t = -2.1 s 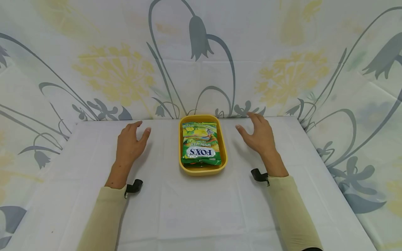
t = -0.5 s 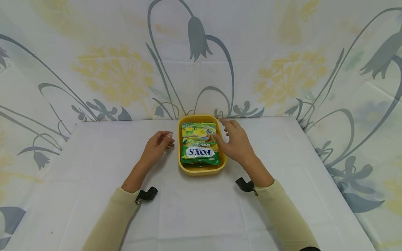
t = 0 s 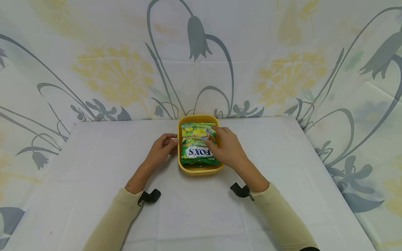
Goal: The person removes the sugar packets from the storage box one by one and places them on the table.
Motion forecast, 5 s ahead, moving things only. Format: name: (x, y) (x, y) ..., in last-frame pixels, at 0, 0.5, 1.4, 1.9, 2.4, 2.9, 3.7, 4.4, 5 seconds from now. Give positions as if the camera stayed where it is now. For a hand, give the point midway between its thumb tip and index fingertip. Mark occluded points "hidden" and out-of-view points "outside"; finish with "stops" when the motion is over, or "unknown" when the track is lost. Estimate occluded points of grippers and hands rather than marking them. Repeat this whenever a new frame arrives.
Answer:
green Fox's candy packet: (199, 144) (199, 143) (198, 143) (198, 143) (202, 140) (211, 132) (228, 126) (238, 126) (240, 130)
right hand: (210, 134) (206, 138) (207, 135) (209, 137) (214, 133) (223, 127) (241, 121) (249, 122) (251, 126)

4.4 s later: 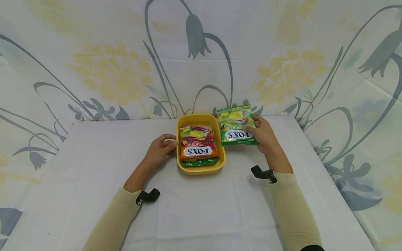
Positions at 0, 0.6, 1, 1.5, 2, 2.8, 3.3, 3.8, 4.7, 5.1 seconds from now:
right hand: (248, 121) (250, 125) (249, 127) (249, 128) (250, 126) (236, 121) (222, 126) (210, 134) (206, 137) (203, 137)

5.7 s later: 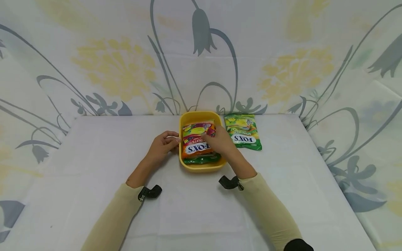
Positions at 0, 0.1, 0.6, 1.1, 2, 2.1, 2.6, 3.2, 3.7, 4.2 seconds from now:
red and orange Fox's candy packet: (199, 139) (199, 139) (200, 138) (207, 132) (232, 121) (235, 121) (249, 119) (262, 120) (272, 120) (276, 124)
right hand: (207, 132) (207, 131) (210, 129) (218, 123) (243, 112) (246, 111) (260, 109) (275, 111) (284, 113) (289, 117)

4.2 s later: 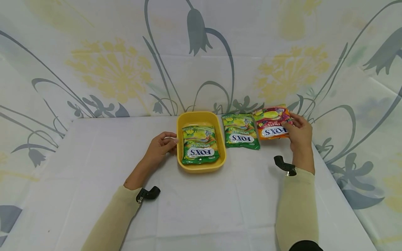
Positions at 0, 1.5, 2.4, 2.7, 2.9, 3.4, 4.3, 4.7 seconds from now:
right hand: (286, 116) (287, 118) (259, 109) (250, 109) (245, 109) (229, 115) (207, 130) (204, 135)

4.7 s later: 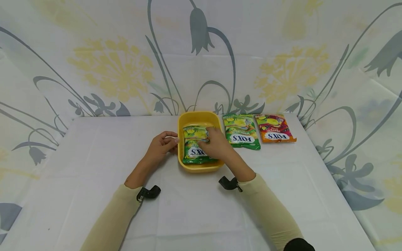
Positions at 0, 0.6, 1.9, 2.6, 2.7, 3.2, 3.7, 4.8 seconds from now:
green Fox's candy packet: (200, 144) (198, 144) (198, 143) (201, 140) (201, 139) (206, 139) (215, 140) (237, 151)
right hand: (204, 135) (204, 140) (207, 134) (211, 130) (212, 129) (218, 127) (229, 130) (249, 141)

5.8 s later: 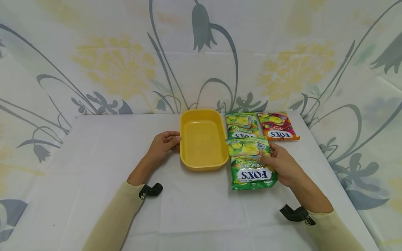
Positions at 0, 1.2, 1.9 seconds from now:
right hand: (259, 150) (258, 159) (265, 160)

